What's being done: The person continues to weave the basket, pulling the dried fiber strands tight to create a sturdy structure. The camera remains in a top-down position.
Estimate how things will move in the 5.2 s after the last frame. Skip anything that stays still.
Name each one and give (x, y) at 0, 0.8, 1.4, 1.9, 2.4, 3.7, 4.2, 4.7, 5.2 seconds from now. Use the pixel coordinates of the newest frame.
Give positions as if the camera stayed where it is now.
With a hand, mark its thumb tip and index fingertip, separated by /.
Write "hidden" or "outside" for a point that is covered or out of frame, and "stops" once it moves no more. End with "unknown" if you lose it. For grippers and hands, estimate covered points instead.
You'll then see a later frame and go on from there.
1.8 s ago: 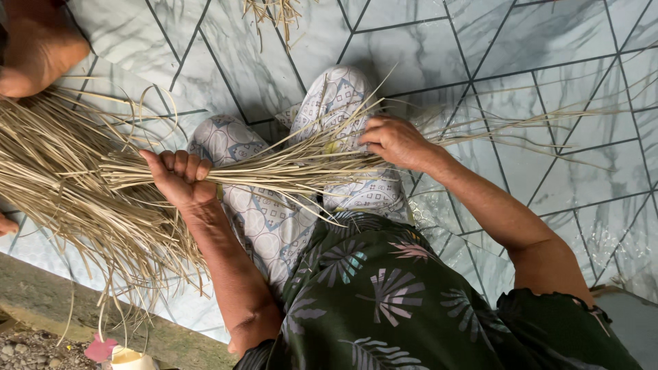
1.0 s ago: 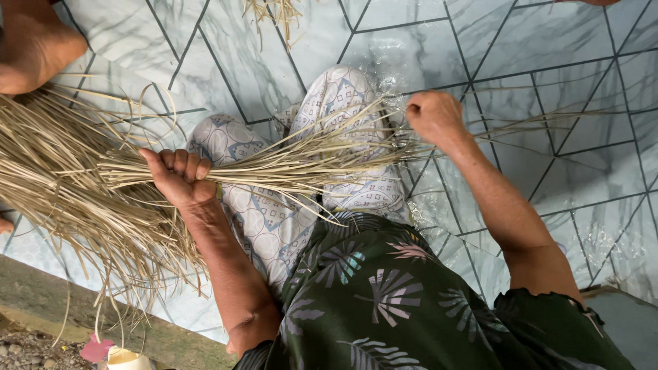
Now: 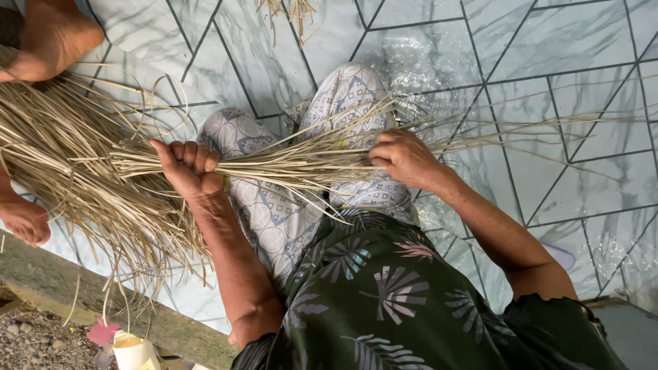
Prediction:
right hand: (371, 161)/(374, 162) (487, 96)/(490, 97) (380, 145)/(374, 144) (362, 147)/(363, 144) (364, 140)/(368, 145) (360, 162)/(357, 158) (357, 151)/(362, 155) (418, 117)/(419, 118) (503, 92)/(503, 89)

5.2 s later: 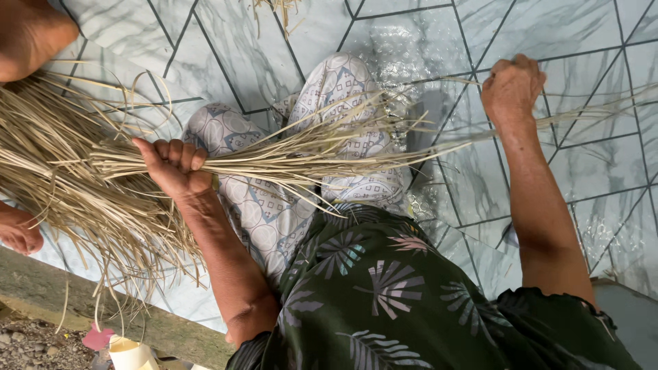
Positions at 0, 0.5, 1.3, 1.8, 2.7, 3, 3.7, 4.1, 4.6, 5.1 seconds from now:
right hand: (491, 78)/(491, 75) (368, 165)/(367, 157) (339, 172)/(338, 171) (408, 125)/(410, 126) (384, 148)/(381, 150) (393, 153)/(393, 152) (363, 154)/(363, 154) (462, 98)/(457, 103) (378, 170)/(370, 163) (374, 156)/(372, 159)

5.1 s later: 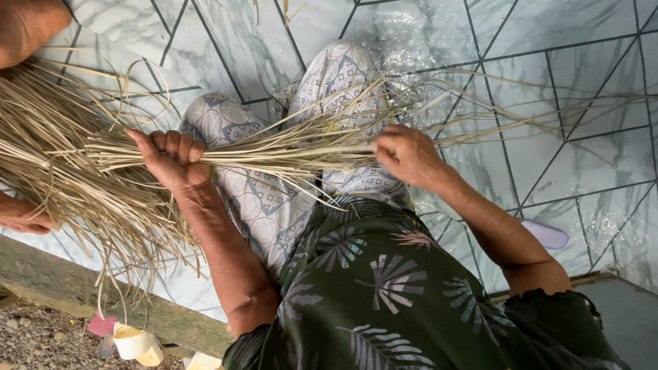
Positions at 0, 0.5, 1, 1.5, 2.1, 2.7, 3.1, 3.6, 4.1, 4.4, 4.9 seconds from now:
right hand: (376, 149)/(374, 153) (465, 96)/(461, 96) (376, 149)/(375, 148) (398, 131)/(398, 133) (405, 139)/(399, 135) (359, 153)/(360, 155) (410, 117)/(408, 120) (401, 146)/(397, 142) (389, 145)/(371, 129) (371, 153)/(367, 151) (362, 136)/(357, 135)

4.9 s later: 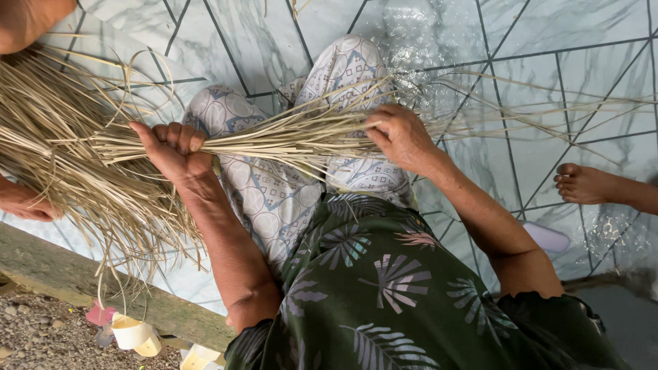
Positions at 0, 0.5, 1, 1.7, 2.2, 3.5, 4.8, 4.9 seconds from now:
bundle of dried fiber strands: (254, 142) (255, 140) (257, 140) (257, 142) (257, 141) (256, 133) (250, 156) (251, 157)
left hand: (133, 123)/(162, 141) (133, 124)/(161, 141) (135, 122)/(163, 142) (133, 122)/(163, 141) (133, 122)/(163, 141) (137, 120)/(163, 137) (131, 139)/(160, 155) (132, 142)/(160, 155)
right hand: (368, 133)/(363, 131) (364, 163)/(365, 161) (349, 157)/(342, 154) (423, 123)/(417, 120) (365, 156)/(364, 153) (347, 159)/(345, 152) (289, 115)/(283, 119) (283, 106)/(277, 112)

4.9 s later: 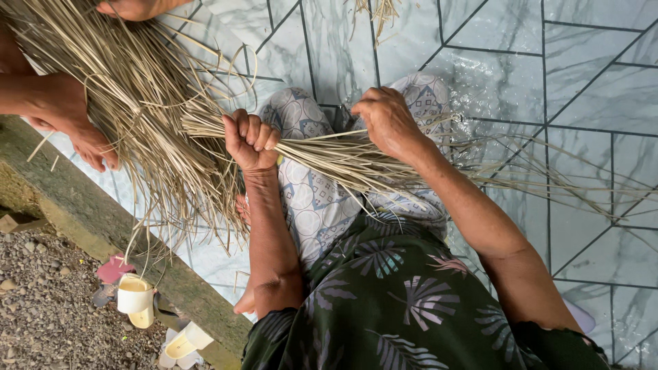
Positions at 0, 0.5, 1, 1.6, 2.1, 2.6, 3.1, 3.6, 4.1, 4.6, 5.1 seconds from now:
right hand: (359, 117)/(351, 122) (335, 134)/(338, 137) (444, 99)/(443, 102) (467, 78)/(472, 67) (355, 134)/(346, 130) (345, 147)/(342, 150) (382, 123)/(386, 118) (498, 90)/(498, 92) (375, 129)/(368, 129) (359, 133)/(358, 136) (369, 133)/(357, 140)

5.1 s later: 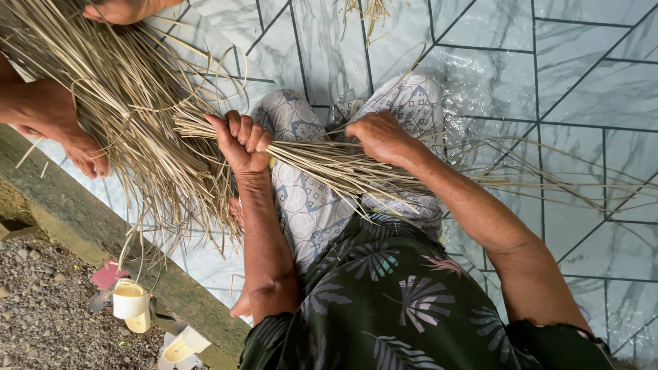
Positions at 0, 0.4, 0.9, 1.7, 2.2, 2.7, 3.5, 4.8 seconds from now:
right hand: (362, 136)/(350, 143) (359, 123)/(355, 124) (347, 160)/(349, 158) (332, 153)/(328, 154) (397, 127)/(399, 127) (473, 98)/(467, 98) (331, 157)/(333, 157) (380, 151)/(380, 159)

